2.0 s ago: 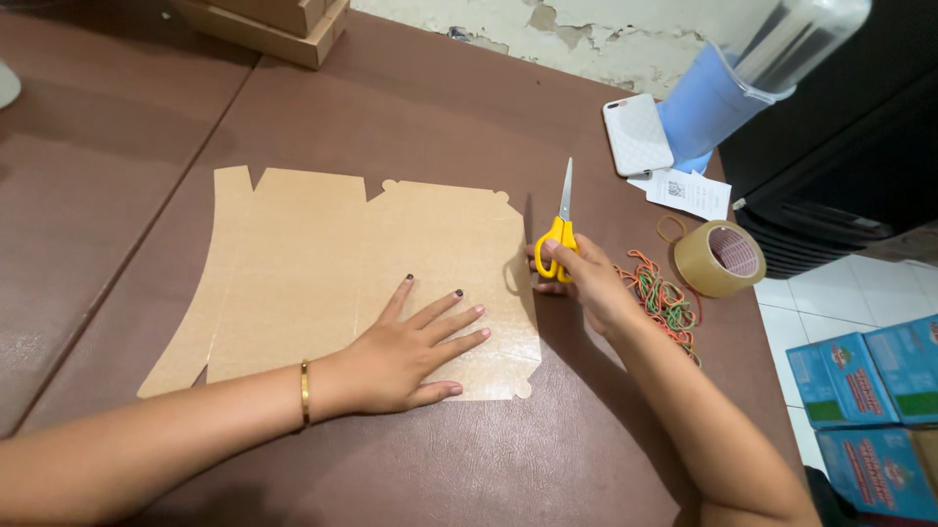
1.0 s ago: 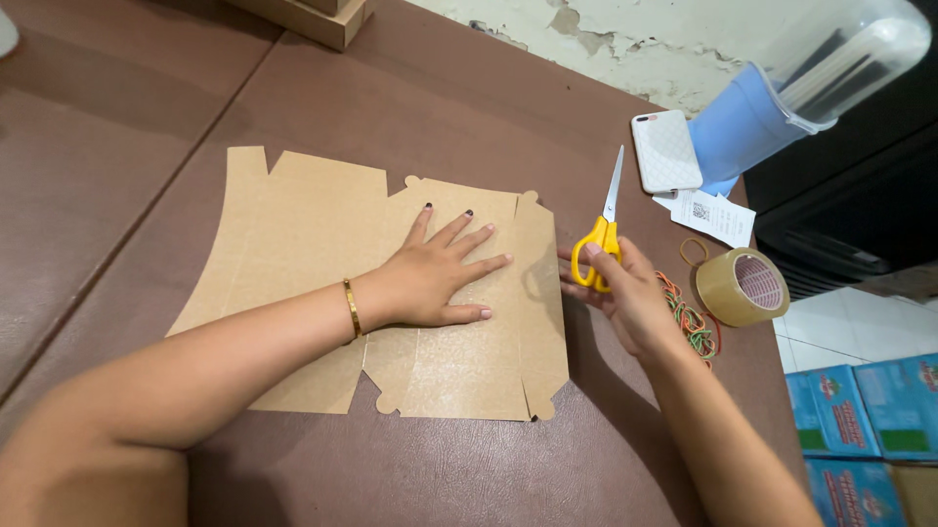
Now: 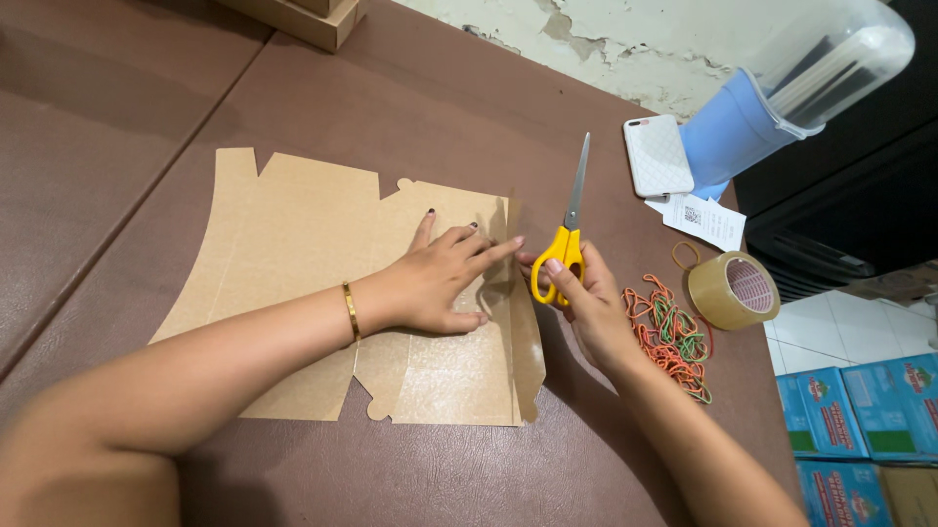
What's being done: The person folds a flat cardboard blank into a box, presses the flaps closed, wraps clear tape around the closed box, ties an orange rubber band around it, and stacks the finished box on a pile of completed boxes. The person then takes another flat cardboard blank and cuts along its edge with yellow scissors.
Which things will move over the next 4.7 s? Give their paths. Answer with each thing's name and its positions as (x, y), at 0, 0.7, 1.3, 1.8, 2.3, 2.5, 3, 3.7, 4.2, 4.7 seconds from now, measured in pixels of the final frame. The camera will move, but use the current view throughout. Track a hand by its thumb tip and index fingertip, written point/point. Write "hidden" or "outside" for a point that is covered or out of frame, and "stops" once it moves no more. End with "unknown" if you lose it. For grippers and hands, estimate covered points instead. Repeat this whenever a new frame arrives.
flat brown cardboard box blank: (359, 278) (352, 273) (354, 269) (356, 273) (326, 283) (329, 282) (327, 278) (329, 267) (327, 267) (334, 276)
yellow-handled scissors: (567, 234) (562, 227) (558, 212) (508, 212) (495, 206) (479, 210) (488, 215) (485, 218) (485, 220) (485, 227)
left hand: (478, 323)/(514, 239) (489, 320)/(483, 228) (480, 323)/(496, 242) (479, 329)/(492, 254) (474, 340)/(478, 256) (477, 337)/(479, 257) (480, 220)/(468, 200) (486, 227)/(452, 220) (490, 230)/(455, 226) (493, 238)/(455, 235)
right hand: (555, 263)/(546, 248) (548, 250)/(551, 244) (547, 245)/(553, 233) (529, 234)/(529, 214) (522, 225)/(525, 209) (509, 228)/(514, 212) (514, 235)/(519, 220) (508, 236)/(512, 220) (510, 237)/(514, 221) (510, 247)/(514, 226)

